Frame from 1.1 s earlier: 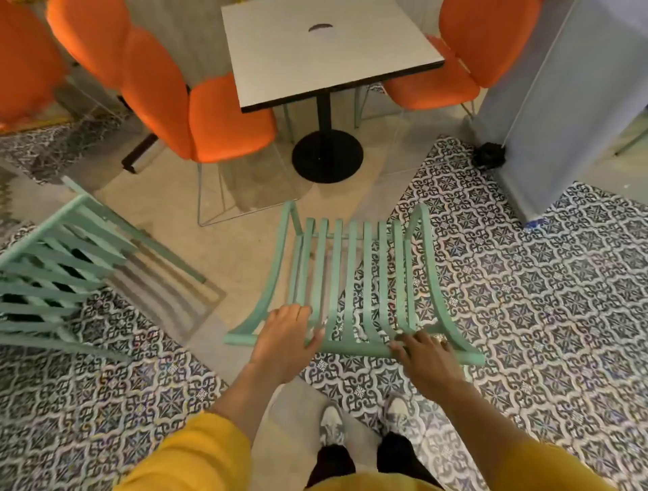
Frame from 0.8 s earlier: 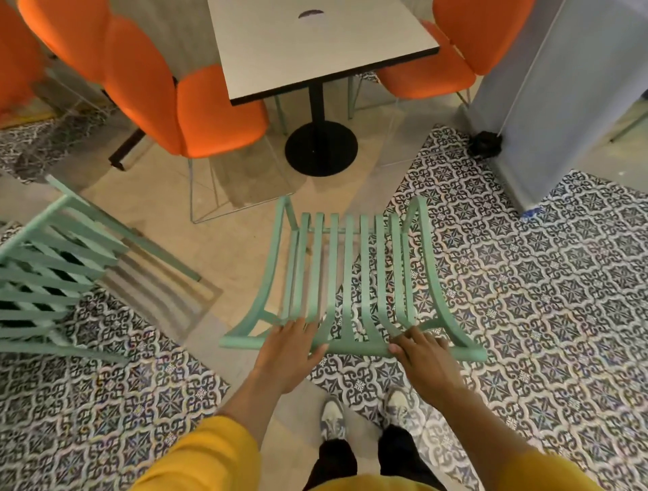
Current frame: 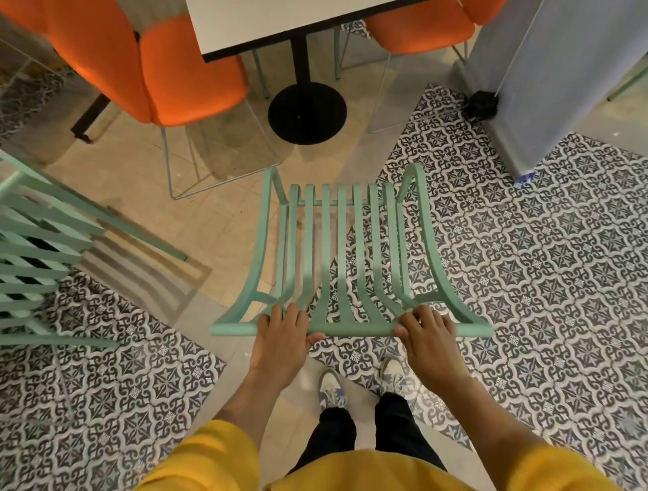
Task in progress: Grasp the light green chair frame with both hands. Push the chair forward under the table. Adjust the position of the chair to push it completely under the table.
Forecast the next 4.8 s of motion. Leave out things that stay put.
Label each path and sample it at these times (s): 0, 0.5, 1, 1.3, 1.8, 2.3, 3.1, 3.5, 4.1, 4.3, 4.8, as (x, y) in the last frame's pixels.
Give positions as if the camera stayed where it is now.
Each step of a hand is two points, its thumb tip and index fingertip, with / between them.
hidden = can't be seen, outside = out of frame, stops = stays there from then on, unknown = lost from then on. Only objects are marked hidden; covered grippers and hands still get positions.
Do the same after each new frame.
light green slatted armchair: (344, 261) (341, 260) (346, 250) (363, 238) (399, 220) (414, 195) (414, 172) (414, 167) (408, 137) (399, 124) (372, 90)
left hand: (320, 331)/(294, 329) (325, 331)/(299, 325) (342, 318)/(312, 312) (363, 307)/(331, 305) (402, 280)/(364, 275) (417, 251)/(380, 259) (427, 233)/(392, 241) (429, 219)/(394, 236) (417, 188)/(385, 200) (404, 177)/(375, 182) (383, 125)/(350, 136)
right hand: (401, 325)/(403, 329) (390, 328)/(405, 328) (403, 317)/(416, 314) (423, 296)/(438, 293) (457, 264)/(467, 262) (472, 232)/(479, 234) (481, 204)/(487, 210) (478, 194)/(486, 196) (463, 159)/(472, 173) (454, 144)/(459, 158) (426, 112)/(432, 122)

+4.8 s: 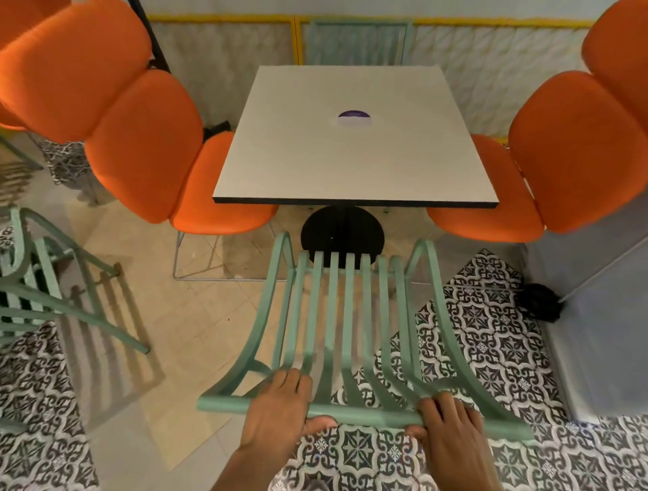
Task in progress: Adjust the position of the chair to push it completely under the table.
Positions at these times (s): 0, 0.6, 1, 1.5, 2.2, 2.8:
light green slatted armchair: (352, 339) (342, 286) (347, 255) (357, 235) (351, 240) (356, 234)
left hand: (338, 419)/(304, 387) (332, 345)/(304, 322) (339, 303)/(309, 291) (344, 271)/(310, 271) (341, 284)/(311, 274) (333, 246)/(322, 245)
right hand: (411, 420)/(422, 424) (398, 346)/(408, 354) (398, 301)/(408, 311) (399, 269)/(408, 277) (392, 280)/(403, 290) (396, 251)/(399, 251)

